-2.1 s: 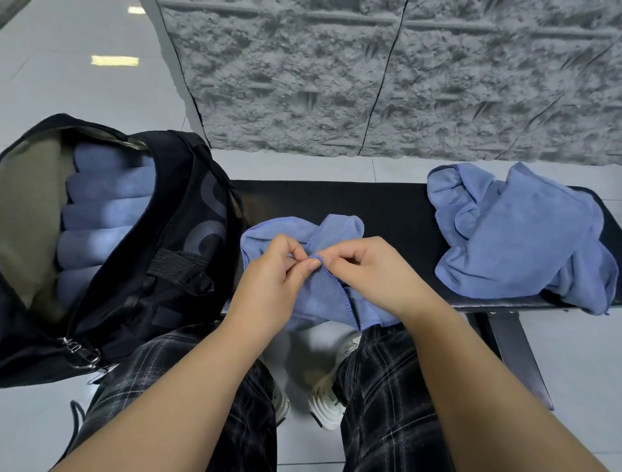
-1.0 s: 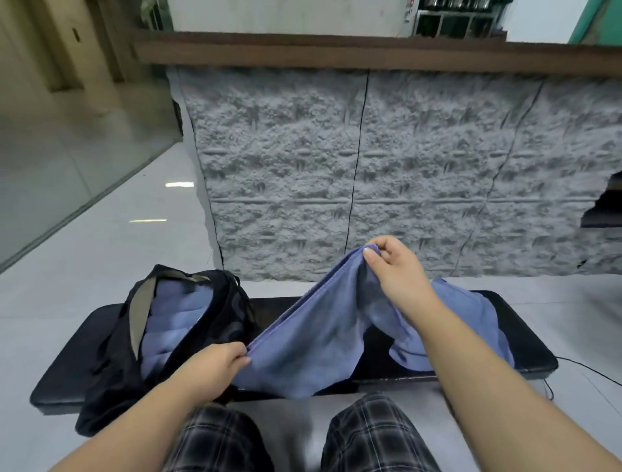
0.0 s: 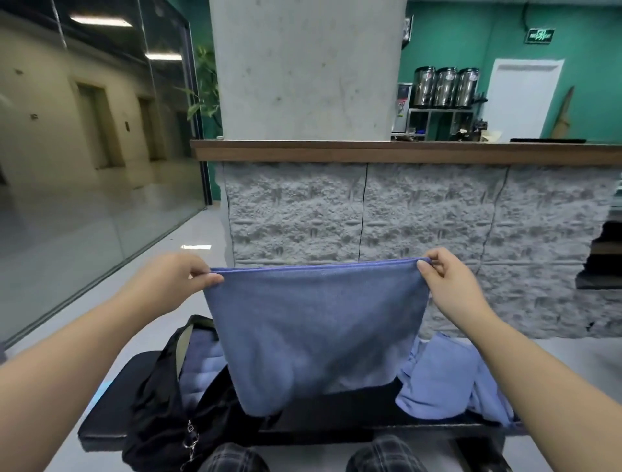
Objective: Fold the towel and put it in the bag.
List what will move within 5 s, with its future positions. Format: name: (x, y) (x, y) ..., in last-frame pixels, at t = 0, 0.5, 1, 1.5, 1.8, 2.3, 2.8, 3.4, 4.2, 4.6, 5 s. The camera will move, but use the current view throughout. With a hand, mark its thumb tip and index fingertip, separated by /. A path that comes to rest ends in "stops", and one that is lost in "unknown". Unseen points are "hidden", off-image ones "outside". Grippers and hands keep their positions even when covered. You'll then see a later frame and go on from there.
blue towel: (316, 331) (330, 344) (310, 334) (328, 373) (319, 383) (315, 394) (309, 396) (324, 386) (327, 362) (315, 364) (308, 382)
left hand: (221, 273)/(207, 286) (209, 258)/(212, 258) (206, 277)/(222, 277) (258, 311)/(285, 304) (298, 310)/(320, 312) (315, 311)/(318, 311) (320, 310)/(314, 310) (303, 339)/(302, 336) (276, 309)/(282, 303) (274, 313)/(271, 312) (275, 349)/(276, 340)
right hand: (418, 260)/(418, 269) (427, 253)/(425, 255) (409, 267)/(410, 282) (374, 276)/(386, 286) (342, 284)/(342, 296) (320, 305)/(311, 307) (316, 316)/(303, 317) (340, 307)/(330, 302) (365, 303)/(358, 305) (358, 304)/(351, 304) (348, 344)/(343, 345)

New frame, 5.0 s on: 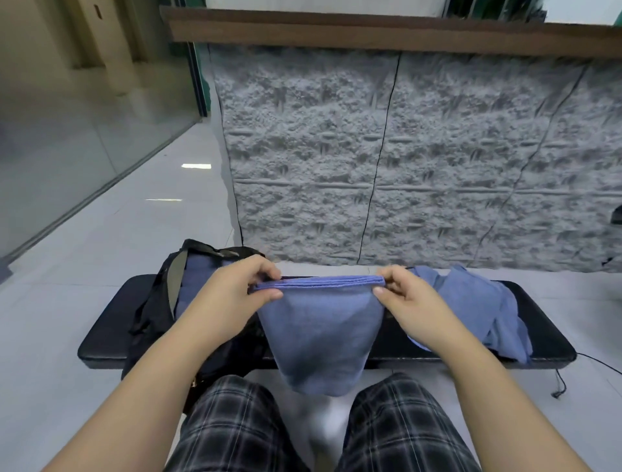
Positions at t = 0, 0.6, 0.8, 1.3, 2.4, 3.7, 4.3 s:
blue towel: (322, 331) (316, 322) (317, 320) (320, 310) stops
left hand: (281, 291)/(282, 282) (286, 289)/(287, 288) (287, 272)/(290, 272) (293, 251)/(295, 248) (293, 352)/(307, 326) (295, 348)/(302, 343) (279, 367)/(297, 355)
right hand: (372, 287)/(366, 289) (351, 291)/(350, 290) (349, 272)/(347, 273) (349, 253)/(348, 253) (354, 356)/(356, 350) (339, 348)/(339, 345) (350, 343)/(342, 339)

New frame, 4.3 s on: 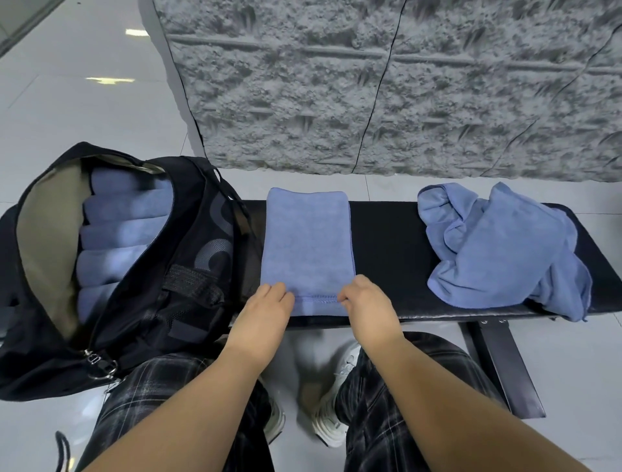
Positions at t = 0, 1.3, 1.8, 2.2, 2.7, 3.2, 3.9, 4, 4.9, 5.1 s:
blue towel: (308, 253) (310, 257) (309, 255) (309, 273) (308, 270) (308, 266) (304, 279) (304, 278) (302, 269) (299, 266)
left hand: (252, 340)/(277, 322) (262, 320)/(283, 304) (270, 328)/(283, 304) (286, 301)/(285, 305) (285, 329)/(294, 302) (297, 294)/(301, 279) (294, 303)/(297, 301) (301, 318)/(293, 302) (301, 278)/(291, 272) (299, 291)/(294, 258)
right hand: (352, 300)/(340, 293) (352, 295)/(350, 296) (332, 304)/(330, 287) (338, 302)/(340, 305) (340, 291)/(339, 293) (327, 304)/(331, 278) (329, 292)/(337, 288) (330, 287)/(337, 286) (329, 295)/(308, 265) (317, 282)/(305, 262)

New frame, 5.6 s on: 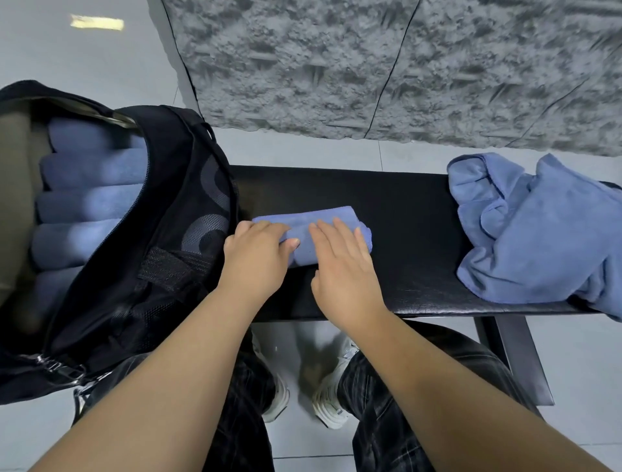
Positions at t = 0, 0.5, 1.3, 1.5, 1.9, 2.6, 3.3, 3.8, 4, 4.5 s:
blue towel: (305, 238) (303, 229) (301, 238) (298, 238) (266, 268) (83, 249) (50, 259) (31, 293) (41, 297) (72, 293)
black duffel bag: (99, 238) (99, 238) (99, 238) (99, 238) (99, 238) (101, 240) (122, 242) (114, 241) stops
left hand: (292, 234)/(286, 228) (278, 231)/(271, 203) (306, 242)/(307, 239) (306, 244)/(309, 233) (271, 271)/(271, 241) (43, 346)/(56, 320) (79, 452)/(91, 384) (46, 422)/(70, 359) outside/(56, 364) (49, 416)/(54, 367)
right hand: (327, 268)/(315, 235) (319, 244)/(307, 203) (310, 263)/(317, 259) (309, 266)/(307, 259) (250, 299)/(249, 266) (34, 272)/(63, 211) (10, 291)/(56, 235) (36, 350)/(35, 308) (52, 349)/(58, 314) (81, 342)/(114, 321)

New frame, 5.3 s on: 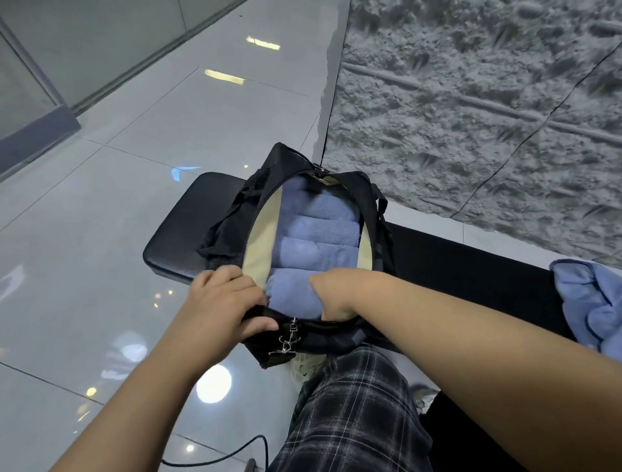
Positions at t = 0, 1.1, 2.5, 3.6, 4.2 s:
blue towel: (299, 293) (305, 312) (329, 286) stops
black duffel bag: (299, 251) (302, 256) (319, 256) (385, 271) (385, 271)
left hand: (284, 318)/(260, 313) (291, 323)/(286, 323) (278, 291)/(290, 285) (461, 346)/(455, 313) (460, 346)/(453, 315)
right hand: (323, 311)/(321, 301) (320, 314)/(324, 315) (342, 290)/(349, 293) (581, 375)/(575, 353) (594, 347)/(579, 335)

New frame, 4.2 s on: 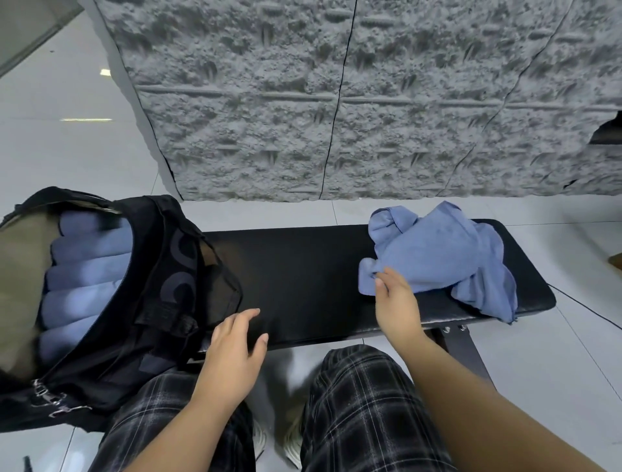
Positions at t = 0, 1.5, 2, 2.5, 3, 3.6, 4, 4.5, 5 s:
blue towel: (430, 253) (359, 284) (344, 293) (361, 294) (347, 306) (322, 312) (257, 319) (220, 376) outside
left hand: (265, 330)/(258, 303) (249, 324)/(263, 285) (241, 312)/(222, 325) (251, 321)/(241, 338) (236, 319)/(232, 322) (264, 329)/(256, 339) (200, 295)/(206, 304) outside unknown
right hand: (379, 281)/(376, 274) (268, 322)/(267, 319) (282, 315)/(282, 319) (304, 316)/(281, 282) (327, 299)/(318, 302) (275, 306)/(275, 310) (333, 310)/(334, 313) (365, 328)/(387, 353) unknown

